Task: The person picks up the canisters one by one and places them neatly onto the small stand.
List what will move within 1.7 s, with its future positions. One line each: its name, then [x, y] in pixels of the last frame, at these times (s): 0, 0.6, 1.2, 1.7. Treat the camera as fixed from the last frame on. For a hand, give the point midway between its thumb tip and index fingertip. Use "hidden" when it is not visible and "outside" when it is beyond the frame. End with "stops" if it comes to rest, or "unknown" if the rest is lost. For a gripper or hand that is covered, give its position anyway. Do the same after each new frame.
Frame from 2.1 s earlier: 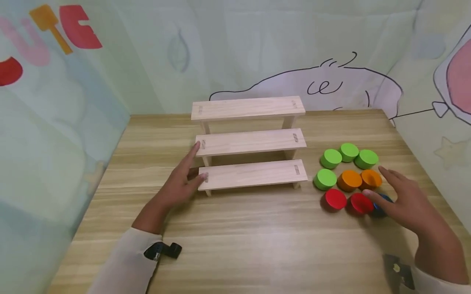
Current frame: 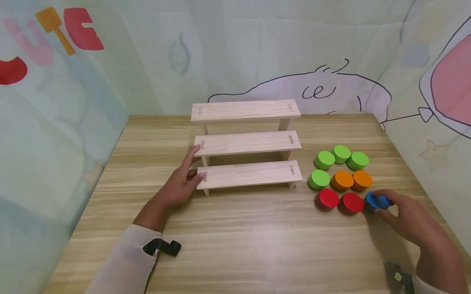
blue round canister: [377, 203] [379, 200] [374, 182] [351, 156]
right hand: [362, 201] [366, 198] [361, 182] [341, 160]

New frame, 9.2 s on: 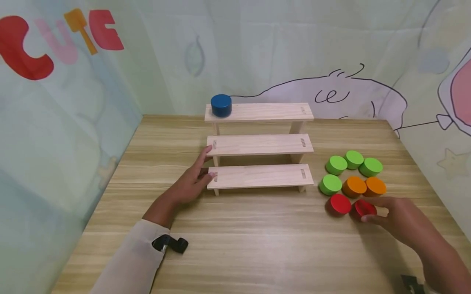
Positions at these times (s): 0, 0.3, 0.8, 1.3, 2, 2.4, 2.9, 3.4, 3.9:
red round canister: [364, 210] [364, 210] [364, 211] [364, 211] [372, 202] [368, 189] [349, 170] [322, 159] [315, 120]
right hand: [349, 210] [350, 211] [350, 212] [351, 211] [356, 201] [353, 189] [336, 173] [310, 161] [304, 122]

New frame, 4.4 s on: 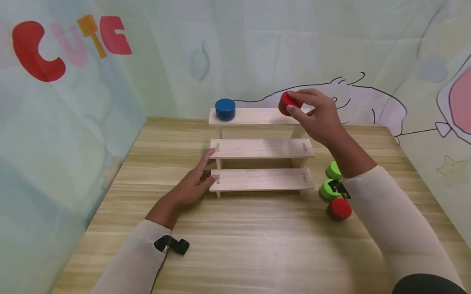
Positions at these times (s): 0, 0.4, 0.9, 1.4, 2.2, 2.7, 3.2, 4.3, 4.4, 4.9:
red round canister: [290, 104] [277, 101] [265, 106] stops
right hand: [279, 102] [265, 100] [252, 104] [250, 108] [253, 108] [263, 109] [276, 120] [317, 164] [319, 170] [327, 195]

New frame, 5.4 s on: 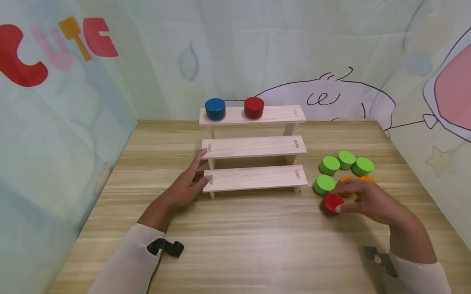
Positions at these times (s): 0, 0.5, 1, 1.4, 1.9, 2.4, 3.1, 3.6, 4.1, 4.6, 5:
red round canister: [332, 204] [332, 204] [332, 204] [331, 204] [331, 204] [334, 205] [335, 185] [345, 157] [340, 124] [324, 93] [308, 84]
right hand: [322, 202] [321, 206] [322, 206] [324, 207] [323, 207] [326, 206] [326, 187] [334, 158] [331, 122] [314, 90] [299, 81]

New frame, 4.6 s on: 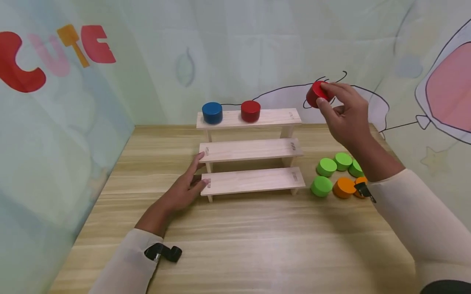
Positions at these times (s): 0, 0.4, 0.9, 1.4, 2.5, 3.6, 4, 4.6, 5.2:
red round canister: [319, 95] [303, 86] [290, 94] [288, 107] stops
right hand: [309, 93] [294, 84] [280, 92] [277, 105] [283, 109] [308, 134] [315, 145] [315, 173] [317, 180]

